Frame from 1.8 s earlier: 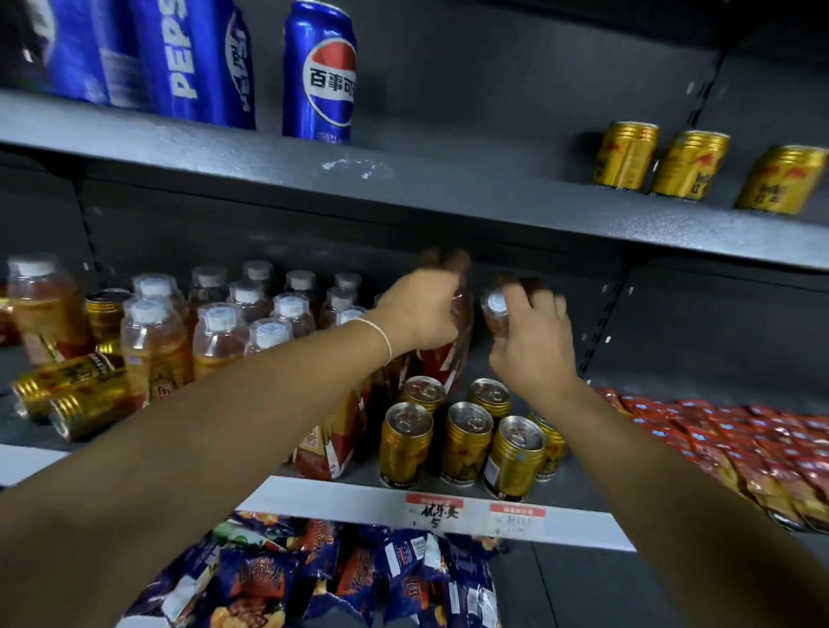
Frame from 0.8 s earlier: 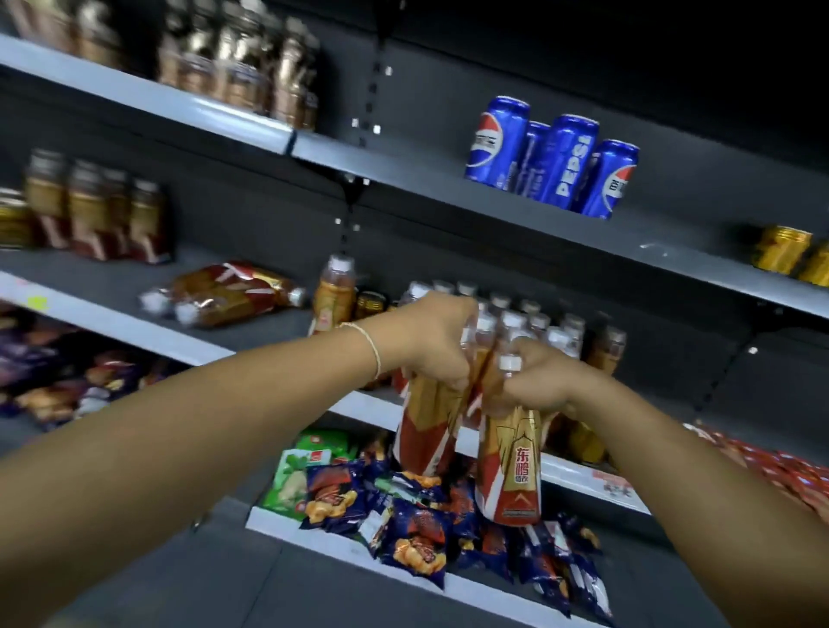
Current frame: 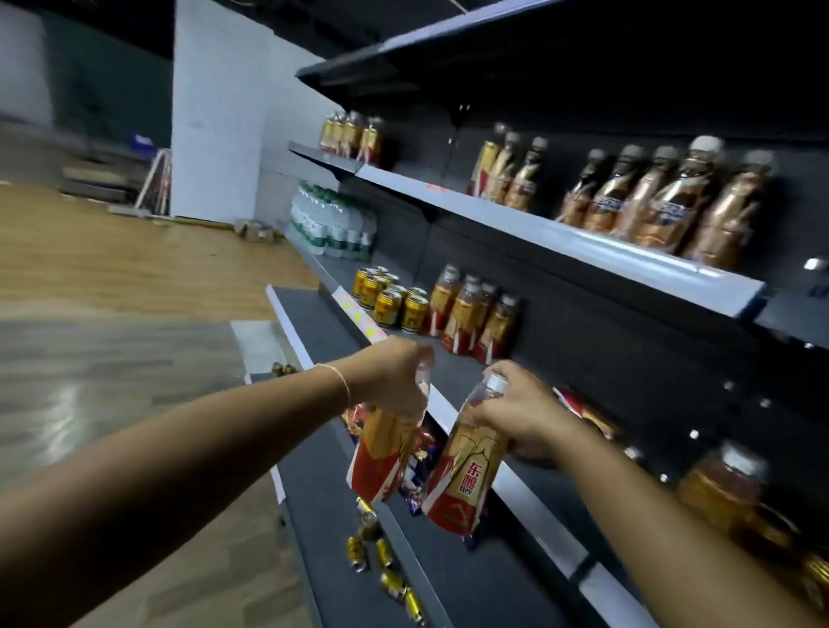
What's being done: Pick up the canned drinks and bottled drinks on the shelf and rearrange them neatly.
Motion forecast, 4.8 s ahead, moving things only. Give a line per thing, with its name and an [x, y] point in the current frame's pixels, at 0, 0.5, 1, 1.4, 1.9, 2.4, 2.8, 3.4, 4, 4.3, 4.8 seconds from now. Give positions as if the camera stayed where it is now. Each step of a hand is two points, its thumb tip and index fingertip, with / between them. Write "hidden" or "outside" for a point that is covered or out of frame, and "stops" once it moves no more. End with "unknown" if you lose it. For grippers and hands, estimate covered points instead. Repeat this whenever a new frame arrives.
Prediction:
gold and red drink bottle: [386, 443] [391, 354] [383, 295] [374, 252] [393, 242] [408, 261] [412, 270] stops
gold and red drink bottle: [466, 460] [455, 366] [435, 307] [429, 276] [435, 258] [426, 278] stops
small gold drink can: [387, 306] [387, 306] [387, 306] [387, 306] [387, 306] [387, 306] [387, 306] [387, 306] [383, 308] [385, 312] [406, 296]
left hand: [417, 396]/[429, 368] [411, 330]/[409, 310] [396, 275]/[397, 262] [381, 231]/[384, 217] [393, 234]/[393, 219] [411, 253]/[414, 247] [414, 259]/[418, 255] [415, 266]/[425, 244] [391, 279]/[394, 281] [375, 291]/[384, 289] [373, 277]/[384, 269]
right hand: [462, 421]/[476, 386] [456, 329]/[467, 314] [437, 280]/[445, 272] [429, 243]/[438, 251] [425, 245]/[452, 235] [415, 268]/[437, 250] [413, 273]/[435, 262] [418, 274]/[432, 256] [376, 281]/[395, 290] [374, 296]/[395, 293] [394, 289]/[416, 274]

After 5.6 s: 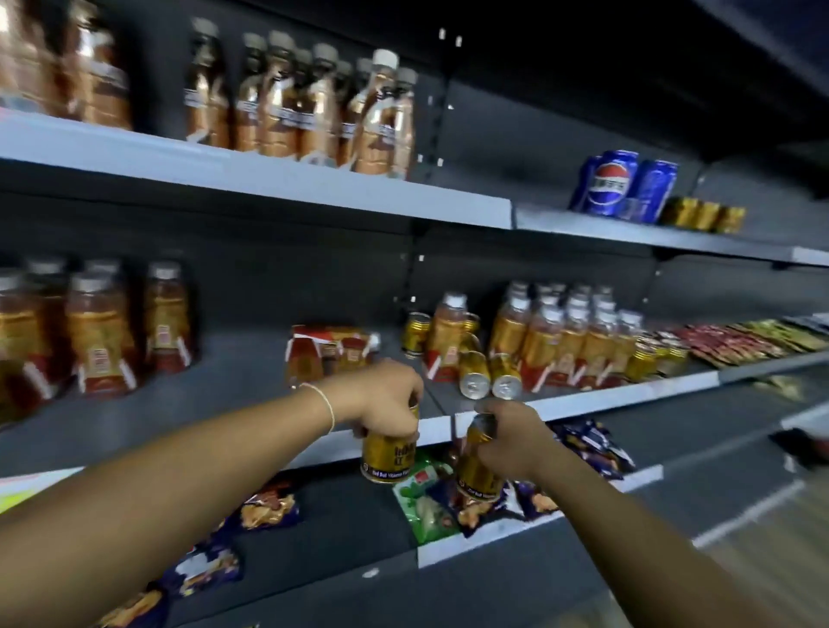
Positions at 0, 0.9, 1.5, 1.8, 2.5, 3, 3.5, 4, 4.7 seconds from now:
gold and red drink bottle: hidden [553, 348] [553, 348] [553, 348] [553, 348] [553, 348] [553, 348] [553, 348] [569, 357]
gold and red drink bottle: hidden [586, 345] [586, 345] [586, 345] [586, 345] [586, 345] [586, 345] [586, 345] [602, 356]
small gold drink can: [390, 447] [601, 403] [654, 372] [663, 356] [646, 357] [632, 362] stops
small gold drink can: [481, 460] [660, 441] [683, 380] [684, 361] [657, 355] stops
left hand: [410, 430]/[411, 410] [620, 391]/[613, 378] [668, 370]/[663, 354] [677, 350]/[669, 336] [658, 351]/[653, 339] [644, 360]/[637, 337] [641, 355]/[635, 346] [644, 312]/[641, 299] [626, 328]/[615, 319]
right hand: [478, 441]/[486, 434] [672, 422]/[659, 414] [691, 365]/[682, 354] [686, 357]/[683, 349] [653, 354]/[648, 340] [645, 355]/[640, 343] [646, 359]/[635, 337] [644, 318]/[629, 311] [626, 344]/[620, 319]

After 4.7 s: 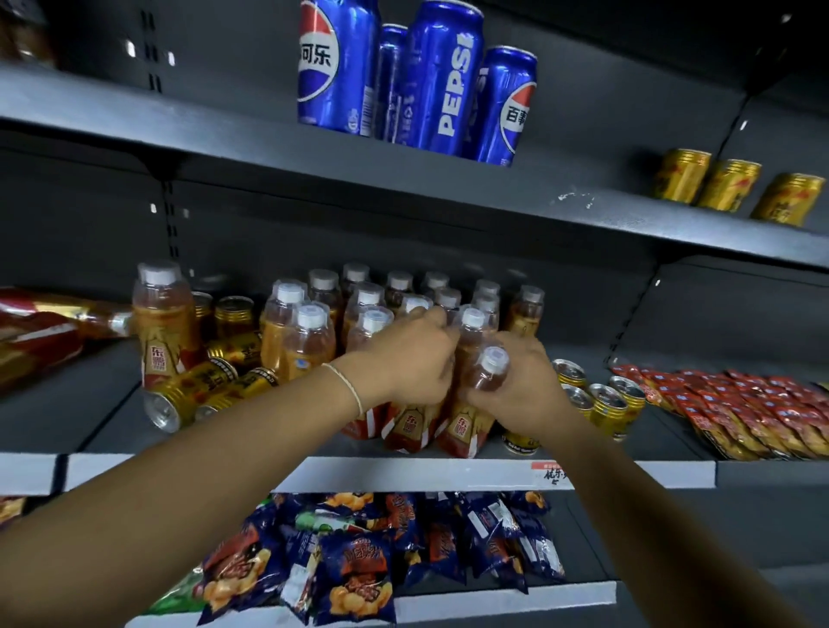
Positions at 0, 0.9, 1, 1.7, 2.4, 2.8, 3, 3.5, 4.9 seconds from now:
gold and red drink bottle: [414, 395] [434, 412] [431, 415] [184, 531] outside outside outside outside outside
gold and red drink bottle: [473, 404] [486, 419] [472, 424] [306, 520] outside outside outside outside outside
left hand: [446, 365]/[447, 346] [416, 431]/[449, 375] [411, 443]/[452, 394] [155, 502]/[173, 439] outside outside outside outside outside
right hand: [462, 394]/[478, 347] [462, 443]/[501, 391] [455, 450]/[486, 393] [221, 514]/[273, 425] outside outside outside outside outside

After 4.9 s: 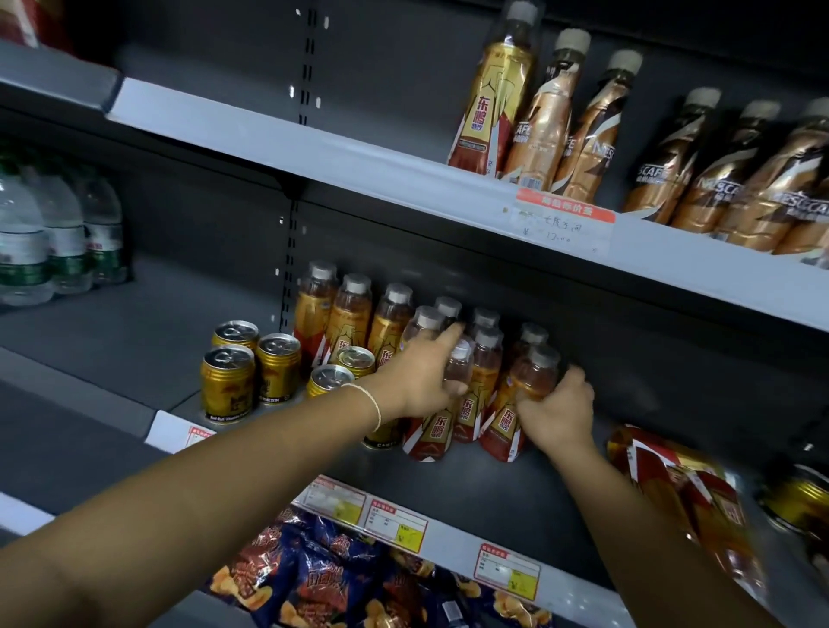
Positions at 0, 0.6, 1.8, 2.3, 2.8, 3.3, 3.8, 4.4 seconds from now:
gold and red drink bottle: [438, 408] [445, 392] stops
small gold drink can: [329, 385] [330, 408] [330, 407] [455, 495] outside outside outside outside
small gold drink can: [381, 430] [375, 412] [373, 428] [555, 550] outside outside outside outside
left hand: [462, 385]/[457, 319] [334, 382]/[339, 355] [329, 431]/[338, 364] [470, 512]/[466, 457] outside outside outside outside
right hand: [516, 390]/[553, 378] [379, 375]/[377, 341] [362, 444]/[364, 389] [558, 558]/[557, 467] outside outside outside outside

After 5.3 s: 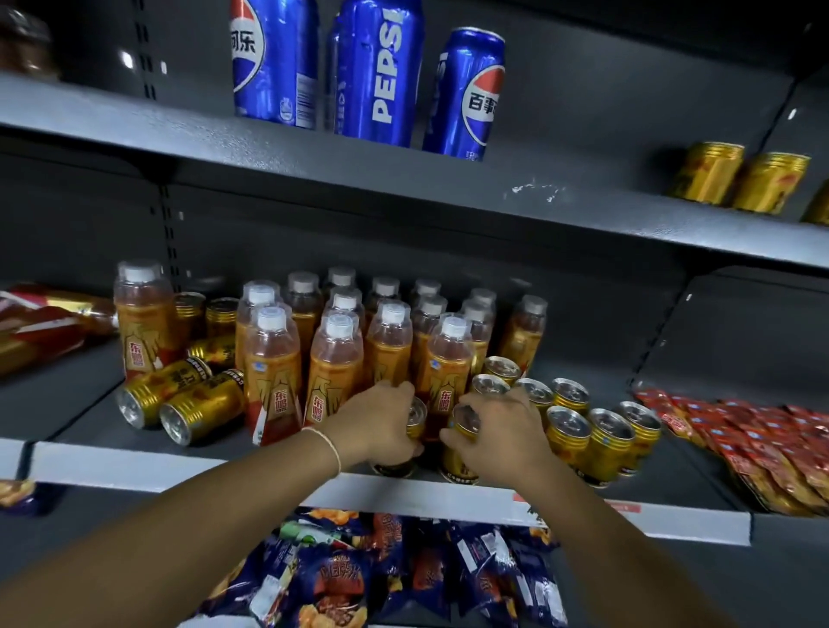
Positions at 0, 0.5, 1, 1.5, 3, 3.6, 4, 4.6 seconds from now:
gold and red drink bottle: [443, 369] [450, 368] [441, 371] [444, 376] outside outside outside outside
gold and red drink bottle: [474, 337] [474, 337] [476, 335] [473, 344] [78, 532] outside outside outside
left hand: [426, 448]/[413, 397] [456, 341]/[465, 309] [467, 367]/[459, 328] [450, 386]/[456, 332] outside outside outside outside
right hand: [440, 426]/[460, 417] [497, 337]/[496, 320] [466, 333]/[467, 331] [464, 343]/[465, 341] outside/[69, 366] outside outside outside

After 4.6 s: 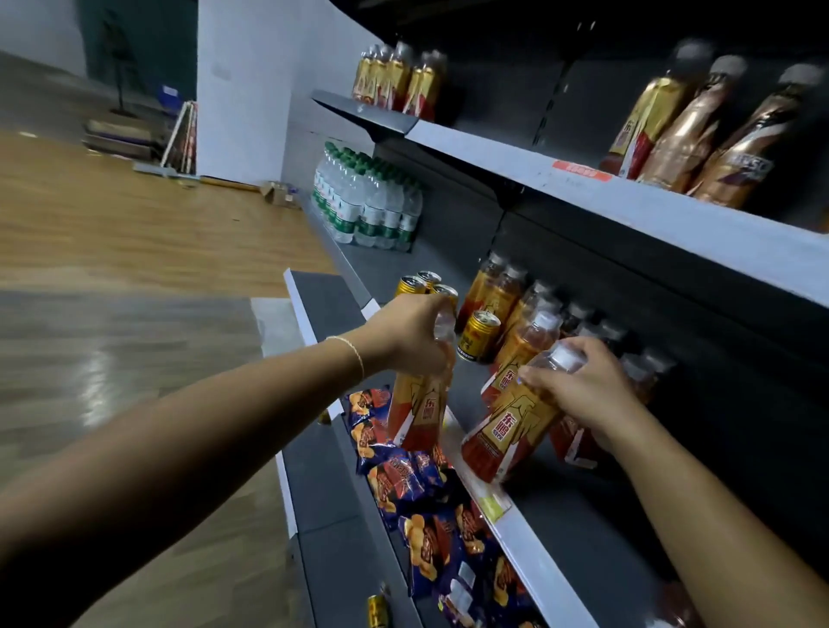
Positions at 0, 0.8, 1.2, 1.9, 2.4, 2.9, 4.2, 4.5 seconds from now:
gold and red drink bottle: [421, 392] [479, 345] [482, 349] [480, 340] [487, 336] stops
gold and red drink bottle: [516, 418] [547, 402] [543, 401] [537, 395] [561, 390] stops
small gold drink can: [412, 289] [412, 289] [412, 289] [412, 289] [412, 289] [400, 298] [433, 393] outside
small gold drink can: [444, 299] [444, 299] [444, 299] [444, 299] [444, 299] [435, 307] [474, 478] outside
left hand: [446, 359]/[451, 317] [491, 317]/[513, 301] [494, 331]/[522, 292] [489, 321]/[514, 273] [409, 262]/[427, 245] [414, 286]/[421, 280] [433, 387]/[460, 378] outside/[550, 615]
right hand: [517, 371]/[550, 351] [535, 356]/[585, 342] [537, 357]/[589, 336] [534, 329]/[578, 320] [454, 259]/[471, 244] [425, 305]/[448, 278] [448, 458]/[512, 428] outside

